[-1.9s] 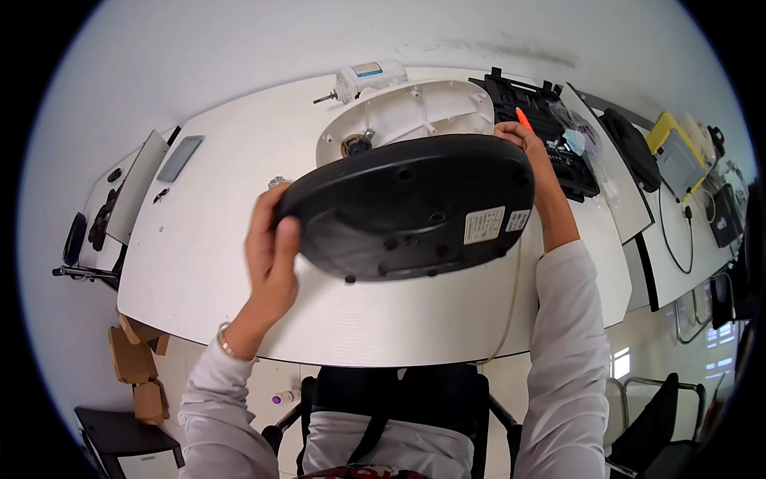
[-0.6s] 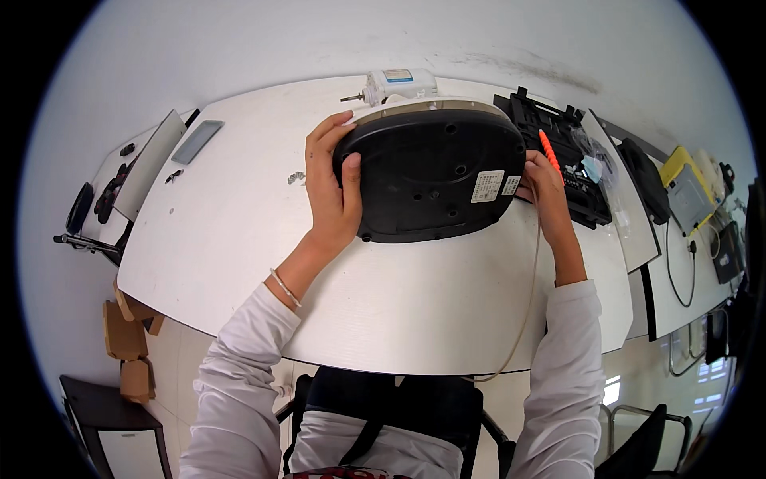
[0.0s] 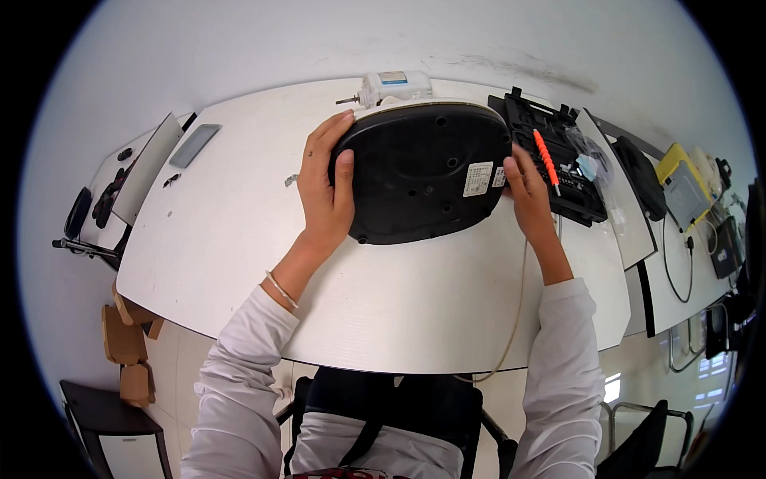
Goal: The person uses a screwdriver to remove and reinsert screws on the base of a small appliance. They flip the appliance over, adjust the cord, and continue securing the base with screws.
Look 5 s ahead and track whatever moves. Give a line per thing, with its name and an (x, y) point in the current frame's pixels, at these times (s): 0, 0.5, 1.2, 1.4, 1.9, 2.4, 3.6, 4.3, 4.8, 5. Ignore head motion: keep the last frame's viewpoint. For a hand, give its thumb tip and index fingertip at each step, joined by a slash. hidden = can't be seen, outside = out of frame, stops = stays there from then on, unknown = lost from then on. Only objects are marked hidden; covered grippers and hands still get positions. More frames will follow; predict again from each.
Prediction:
black oval base cover: (419, 174) (419, 172) (415, 167) (405, 158) (401, 155) (405, 150) (425, 163) (396, 164) (366, 160) (362, 164)
white fan body with motor: (397, 90) (398, 89) (396, 85) (380, 77) (370, 76) (365, 74) (357, 95) (383, 81) (428, 88) (422, 92)
beige power cord: (523, 281) (523, 281) (523, 281) (523, 281) (523, 281) (523, 281) (523, 281) (495, 303) (494, 303) (486, 299)
left hand: (346, 146)/(352, 117) (344, 148)/(350, 123) (345, 165)/(326, 119) (332, 149)/(313, 107) (321, 140)/(304, 102) (325, 137)/(306, 103) (374, 169)/(330, 119) (343, 159)/(307, 114) (304, 156)/(282, 124) (303, 162)/(279, 127)
right hand: (508, 157)/(505, 145) (506, 155)/(498, 138) (495, 151)/(499, 136) (491, 142)/(497, 128) (485, 136)/(492, 126) (490, 133)/(500, 126) (503, 157)/(523, 138) (488, 182)/(496, 158) (474, 170)/(470, 171) (467, 165)/(464, 166)

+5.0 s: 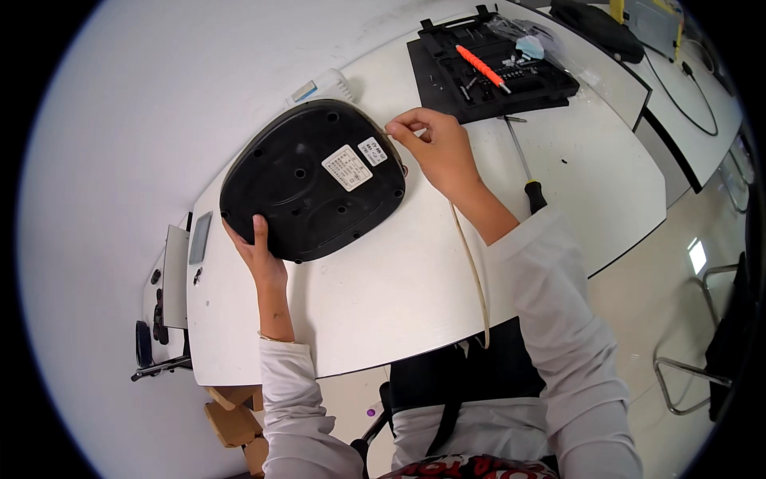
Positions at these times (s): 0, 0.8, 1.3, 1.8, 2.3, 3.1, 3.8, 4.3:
beige power cord: (467, 245) (477, 255) (476, 259) (474, 256) (472, 244) (457, 229) (449, 238) (453, 246)
right hand: (390, 125)/(393, 128) (397, 154)/(396, 149) (403, 170)/(405, 171) (395, 166)/(393, 168) (411, 147)/(403, 141) (375, 125)/(377, 123) (372, 140)/(360, 130) (374, 155)/(353, 143)

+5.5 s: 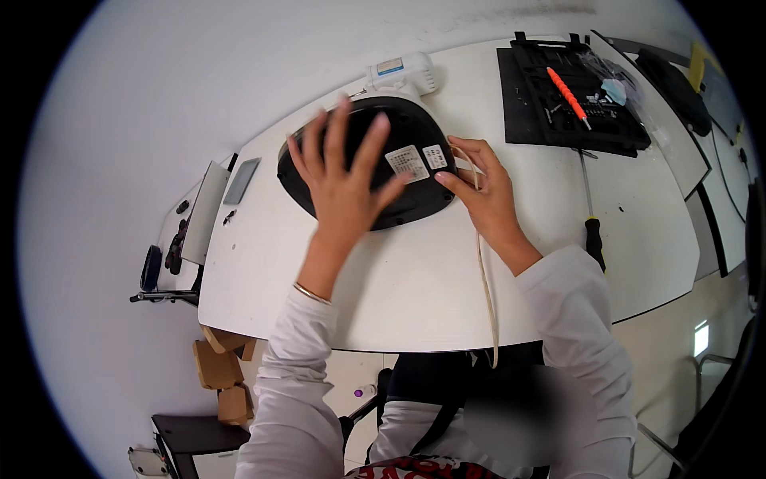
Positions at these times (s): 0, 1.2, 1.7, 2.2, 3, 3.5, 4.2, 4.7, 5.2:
black oval base cover: (373, 165) (390, 164) (412, 134) (446, 125) (455, 133) (398, 149) (410, 160) (415, 153) (420, 153)
white fan body with motor: (400, 79) (416, 63) (398, 76) (422, 70) (426, 73) (397, 77) (342, 121) (299, 139) hidden
beige power cord: (481, 257) (515, 247) stops
black and yellow screwdriver: (591, 216) (591, 216) (591, 216) (591, 216) (591, 216) (591, 216) (591, 216) (606, 228) (688, 199)
small silver screw: hidden hidden hidden hidden (365, 180) (430, 192) (556, 223) (550, 216) (550, 216)
left hand: (414, 172)/(388, 116) (429, 117)/(397, 80) (482, 102)/(454, 83) (493, 84)/(483, 73) (492, 79)/(489, 59) (484, 102)/(454, 81) (455, 101)/(423, 71) (451, 104)/(417, 70) (457, 105)/(421, 77)
right hand: (440, 174)/(449, 142) (465, 166)/(477, 130) (511, 144)/(517, 90) (384, 303)/(357, 277) (361, 185)/(361, 176) (347, 246)/(344, 242) (559, 229)/(567, 219) (613, 286)/(630, 263) (730, 228)/(717, 208)

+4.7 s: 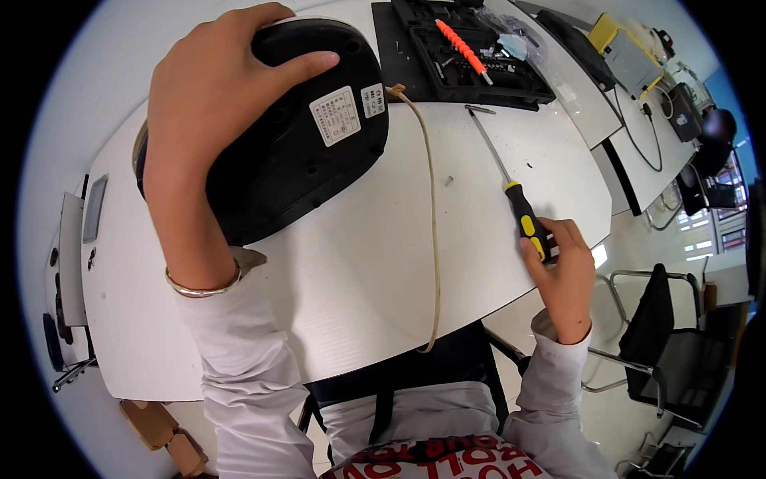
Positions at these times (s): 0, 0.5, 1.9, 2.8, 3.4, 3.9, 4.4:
black oval base cover: (275, 134) (283, 133) (305, 147) (269, 159) (265, 166) (268, 164) (271, 162)
white fan body with motor: (139, 144) hidden hidden (218, 29) stops
black and yellow screwdriver: (512, 186) (597, 151) (562, 183) (556, 151) (546, 151) (534, 148) (525, 143)
small silver screw: (449, 181) (449, 181) (459, 181) (374, 75) (375, 69) (375, 80) (370, 77)
left hand: (325, 60)/(278, 21) (335, 60)/(285, 28) (342, 71)/(295, 33) (319, 43)/(317, 23) (342, 69)/(355, 52) (345, 81)/(343, 67) (344, 75)/(341, 69)
right hand: (531, 245)/(544, 219) (650, 179)/(631, 159) (616, 180)/(593, 169) (638, 197)/(605, 162) (626, 200)/(595, 166) (618, 194)/(587, 166) (616, 190)/(579, 156)

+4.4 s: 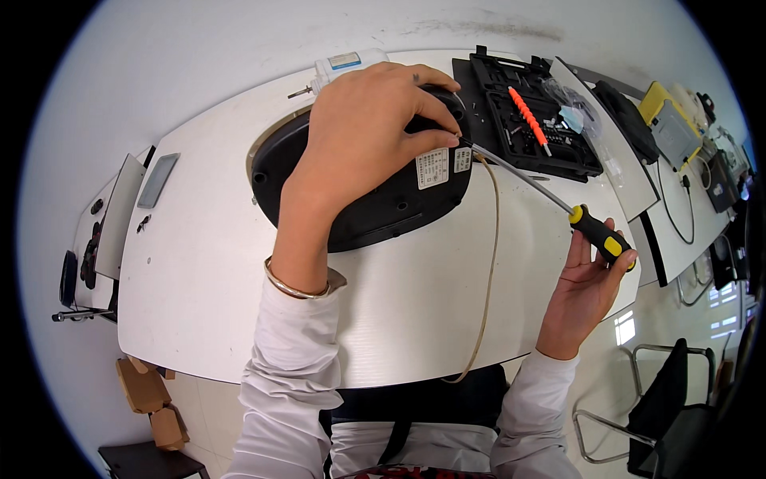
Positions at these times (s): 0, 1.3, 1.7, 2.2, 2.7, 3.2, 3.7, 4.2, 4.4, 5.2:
black oval base cover: (373, 192) (392, 168) (392, 168) (393, 167) (392, 168) (391, 167) (387, 168) (390, 172) (391, 173) (385, 180)
white fan body with motor: (345, 65) (419, 60) (425, 61) (427, 61) (426, 60) (423, 58) (402, 55) (389, 55) (388, 54) (364, 58)
black and yellow screwdriver: (572, 212) (573, 247) (556, 237) (539, 231) (522, 225) (526, 227) (545, 217) (546, 215) (554, 199) (563, 184)
small silver screw: (460, 139) (481, 120) (457, 118) (444, 111) hidden hidden hidden hidden hidden hidden
left hand: (446, 136)/(443, 130) (430, 115)/(441, 85) (431, 113)/(442, 86) (437, 114)/(442, 87) (434, 114)/(445, 85) (432, 114)/(442, 82) (435, 115)/(445, 84) (440, 115)/(450, 84) stops
right hand: (640, 258)/(615, 227) (614, 341)/(638, 302) (585, 344)/(622, 301) (544, 338)/(600, 314) (490, 347)/(565, 327) (476, 370)/(583, 308) (549, 341)/(610, 287) (548, 327)/(607, 286) (583, 305)/(617, 260) (622, 278)/(632, 243)

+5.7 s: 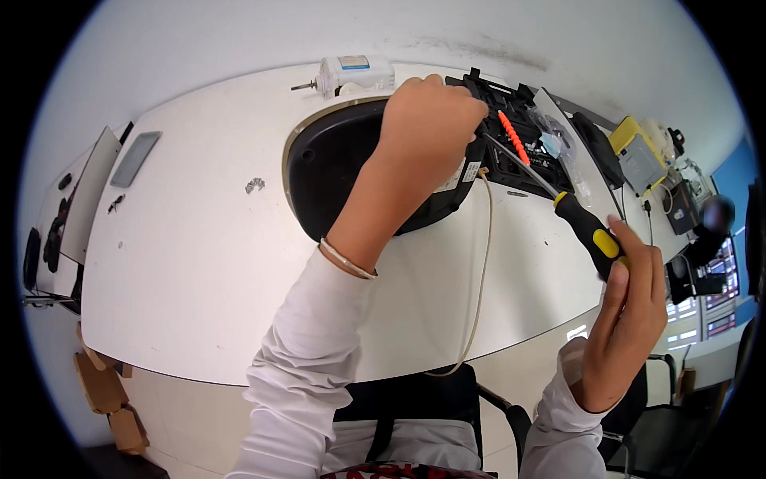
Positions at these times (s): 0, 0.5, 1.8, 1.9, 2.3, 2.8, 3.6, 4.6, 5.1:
black and yellow screwdriver: (560, 200) (568, 201) (546, 210) (549, 208) (553, 201) (548, 200) stops
right hand: (605, 271)/(616, 229) (614, 271)/(624, 236) (578, 296)/(596, 263) (581, 290)/(594, 261) (582, 274)/(602, 243) (579, 279)/(586, 243) (584, 280)/(608, 237) (577, 283)/(600, 249) (576, 280)/(613, 244)

